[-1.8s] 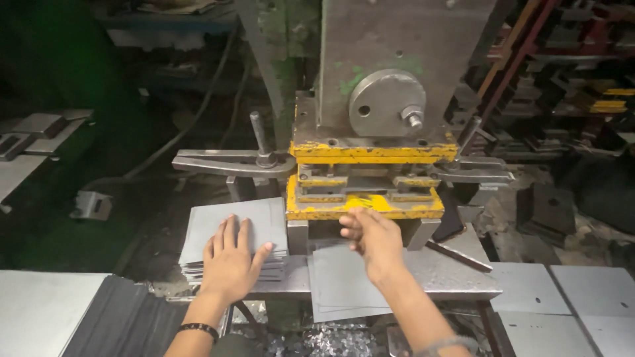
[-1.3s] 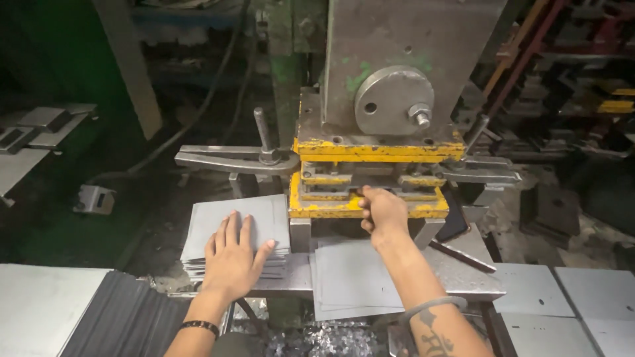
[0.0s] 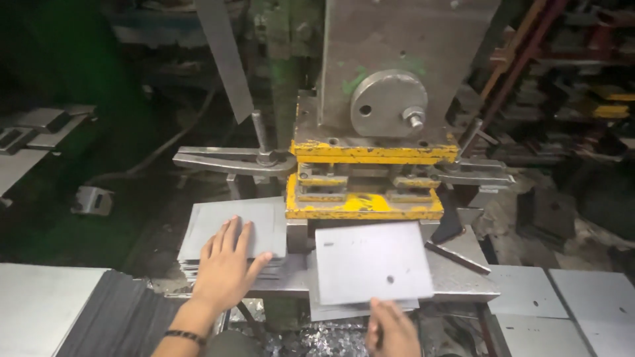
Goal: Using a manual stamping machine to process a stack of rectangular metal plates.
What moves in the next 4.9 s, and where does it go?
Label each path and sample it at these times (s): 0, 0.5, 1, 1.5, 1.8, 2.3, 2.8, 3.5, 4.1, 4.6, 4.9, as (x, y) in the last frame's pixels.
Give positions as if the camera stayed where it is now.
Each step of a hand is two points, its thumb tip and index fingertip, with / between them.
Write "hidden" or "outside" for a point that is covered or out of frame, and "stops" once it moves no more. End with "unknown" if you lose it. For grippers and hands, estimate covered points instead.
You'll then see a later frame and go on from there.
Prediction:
rectangular gray metal plate: (373, 262) (361, 278) (361, 278) (361, 278) (361, 278) (361, 278) (361, 278) hidden hidden hidden hidden
rectangular gray metal plate: (236, 230) (256, 255) (373, 236) (365, 193) (364, 193) (366, 190) (362, 191) (359, 276) stops
rectangular gray metal plate: hidden (238, 222) (238, 222) (238, 222) (238, 222) (238, 222) (238, 222) (241, 236) (363, 239) (366, 193) (363, 192)
left hand: (267, 256)/(246, 222) (257, 227)/(234, 233) (265, 249)/(238, 213) (270, 250)/(239, 216) (268, 249)/(238, 214) (269, 250)/(239, 216) (269, 252)/(238, 217) (236, 257)/(232, 232) (257, 226)/(241, 206) (266, 243)/(242, 214) (264, 242)/(240, 212)
right hand: (374, 300)/(371, 307) (332, 318)/(325, 311) (388, 267)/(380, 267) (356, 197)/(354, 196) (359, 191)/(355, 190) (364, 188)/(358, 196) (364, 188)/(371, 190) (367, 320)/(363, 335) (381, 263)/(379, 247) (358, 193)/(352, 195) (360, 192)/(357, 191)

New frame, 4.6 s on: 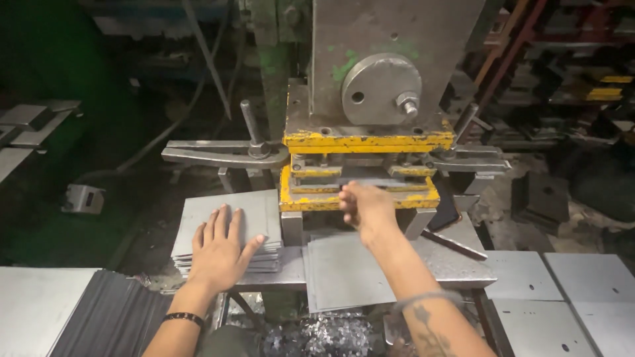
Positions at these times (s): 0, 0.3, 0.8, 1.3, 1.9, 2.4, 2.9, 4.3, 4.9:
rectangular gray metal plate: (361, 184) (357, 183) (359, 182) (359, 183) (371, 252) (359, 269) (359, 269) (359, 269) hidden
rectangular gray metal plate: (229, 222) (229, 222) (229, 222) (229, 222) (228, 231) (295, 294) (353, 192) (351, 182) (356, 268)
left hand: (259, 238)/(234, 209) (257, 237)/(232, 207) (258, 238)/(232, 208) (257, 237)/(231, 208) (245, 270)/(235, 222) (298, 259)/(277, 252) (261, 247)/(237, 213) (263, 248)/(236, 213) (240, 270)/(236, 235)
right hand: (352, 184)/(347, 185) (355, 182)/(352, 182) (358, 179)/(353, 183) (357, 180)/(354, 186) (375, 291)/(370, 297) (312, 312)/(309, 287) (372, 201)/(368, 200) (361, 170)/(359, 172) (367, 299)/(361, 318)

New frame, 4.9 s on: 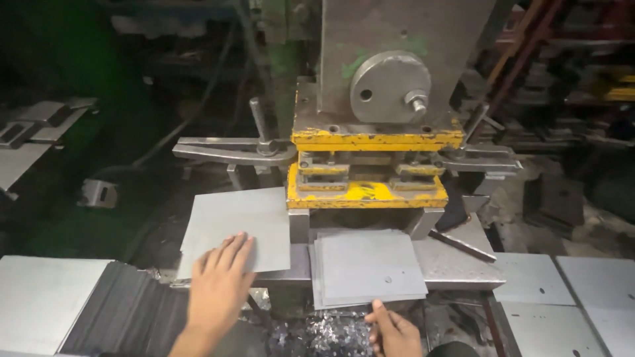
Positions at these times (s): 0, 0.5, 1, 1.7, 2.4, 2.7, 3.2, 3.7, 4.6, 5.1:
rectangular gray metal plate: (237, 232) (291, 275) (379, 219) (368, 188) (368, 186) (369, 185) (367, 185) (370, 186) (370, 274) (366, 273)
rectangular gray metal plate: hidden (237, 223) (237, 223) (237, 223) (237, 223) (237, 223) (237, 223) (237, 223) (230, 235) (301, 285)
left hand: (249, 272)/(246, 237) (304, 225)/(281, 237) (268, 216)/(256, 207) (275, 236)/(251, 208) (276, 235)/(251, 207) (275, 234)/(249, 206) (274, 234)/(249, 206) (275, 236)/(250, 208) (244, 251)/(241, 221) (301, 237)/(294, 232)
right hand: (375, 305)/(370, 324) (335, 298)/(319, 302) (403, 244)/(394, 246) (361, 187)/(355, 187) (367, 184)/(363, 192) (366, 184)/(364, 192) (367, 181)/(374, 182) (372, 171)/(379, 177) (375, 306)/(370, 325) (327, 303)/(317, 298)

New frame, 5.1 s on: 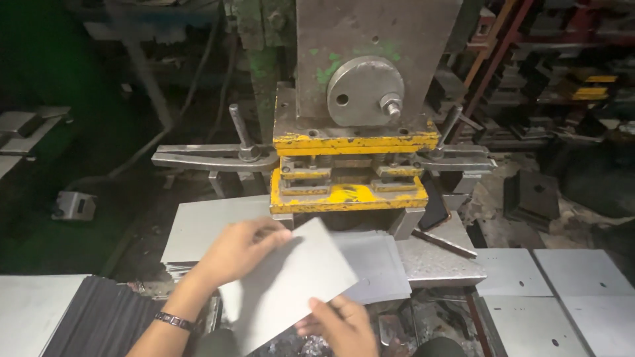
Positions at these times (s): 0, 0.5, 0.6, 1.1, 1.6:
rectangular gray metal plate: (288, 285) (349, 185) stops
left hand: (288, 237)/(280, 232) (256, 264)/(224, 213) (256, 262)/(223, 212) (254, 267)/(225, 213) (250, 262)/(225, 212)
right hand: (315, 301)/(306, 297) (365, 196)/(359, 198) (356, 196)/(350, 198) (350, 181)/(347, 184) (350, 181)/(345, 191)

